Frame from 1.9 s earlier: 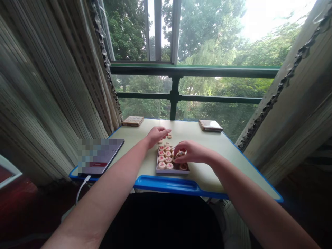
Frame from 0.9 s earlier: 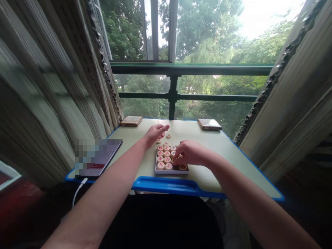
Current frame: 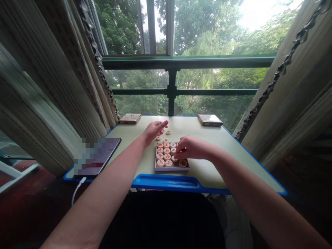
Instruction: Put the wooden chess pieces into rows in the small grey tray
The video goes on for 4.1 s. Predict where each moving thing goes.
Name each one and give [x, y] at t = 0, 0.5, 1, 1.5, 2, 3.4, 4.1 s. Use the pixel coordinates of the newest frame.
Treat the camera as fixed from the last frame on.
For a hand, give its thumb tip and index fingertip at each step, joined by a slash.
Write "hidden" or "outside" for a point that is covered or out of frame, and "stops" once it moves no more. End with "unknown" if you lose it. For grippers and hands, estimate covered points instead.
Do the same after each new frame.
round wooden chess piece: [168, 133] [168, 133] [168, 133] [169, 135] [170, 134] [176, 131] [175, 135]
left hand: [168, 121]/[167, 127] [165, 130]/[163, 130] [170, 132]/[170, 134] [170, 133]/[170, 134] [170, 133]/[169, 134] [176, 131]/[173, 130] [173, 124]/[172, 125]
right hand: [175, 158]/[177, 158] [178, 136]/[177, 137] [179, 138]/[178, 140] [184, 156]/[179, 153] [184, 158]/[179, 155] [177, 135]/[175, 130] [176, 138]/[177, 135]

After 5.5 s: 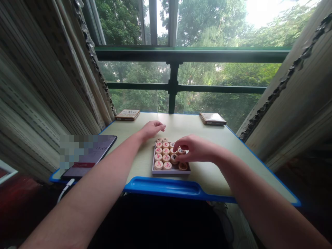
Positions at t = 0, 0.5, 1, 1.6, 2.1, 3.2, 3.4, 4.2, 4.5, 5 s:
round wooden chess piece: [165, 140] [163, 136] [166, 134] [171, 132] [174, 133] [171, 153] [175, 157] [176, 164] [175, 163] [176, 166]
left hand: [168, 126]/[165, 129] [167, 133]/[166, 135] [165, 135]/[168, 130] [174, 130]/[174, 126] [176, 130]/[175, 126] [160, 124]/[161, 123] [162, 124]/[162, 124] [163, 129]/[164, 130] [165, 133]/[165, 131] [165, 134]/[165, 133]
right hand: [178, 158]/[175, 154] [178, 141]/[175, 142] [183, 134]/[181, 135] [175, 137]/[173, 128] [174, 136]/[174, 130] [175, 162]/[170, 154] [179, 164]/[176, 158] [177, 173]/[178, 163] [175, 174]/[175, 164] [177, 173]/[175, 163]

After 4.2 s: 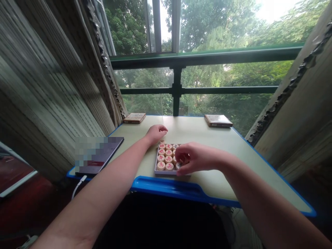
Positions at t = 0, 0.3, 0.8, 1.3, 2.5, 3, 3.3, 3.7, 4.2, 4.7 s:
left hand: [167, 132]/[168, 132] [168, 135]/[169, 134] [169, 136]/[169, 135] [166, 137]/[168, 136] [168, 137]/[169, 136] [165, 139]/[169, 136] [164, 139]/[169, 136] [165, 141]/[167, 139] [162, 143]/[169, 137] [165, 141]/[168, 137]
right hand: [179, 173]/[180, 164] [177, 174]/[177, 165] [179, 174]/[178, 165] [183, 170]/[176, 166] [185, 169]/[178, 171] [181, 166]/[180, 169] [180, 167]/[179, 168] [179, 168]/[175, 169] [179, 167]/[175, 168] [179, 163]/[175, 166]

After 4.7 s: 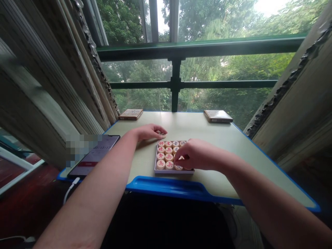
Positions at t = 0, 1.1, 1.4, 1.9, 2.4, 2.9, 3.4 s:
round wooden chess piece: [162, 133] [162, 133] [162, 133] [173, 131] [175, 133] [175, 133] [177, 137]
left hand: [164, 138]/[167, 134] [165, 137]/[166, 133] [165, 137]/[167, 133] [172, 136]/[176, 127] [176, 140]/[180, 132] [174, 136]/[176, 133] [174, 137]/[175, 135]
right hand: [179, 162]/[176, 164] [181, 167]/[175, 166] [179, 166]/[178, 166] [183, 137]/[183, 136] [178, 139]/[175, 134] [180, 138]/[176, 132] [176, 141]/[177, 136]

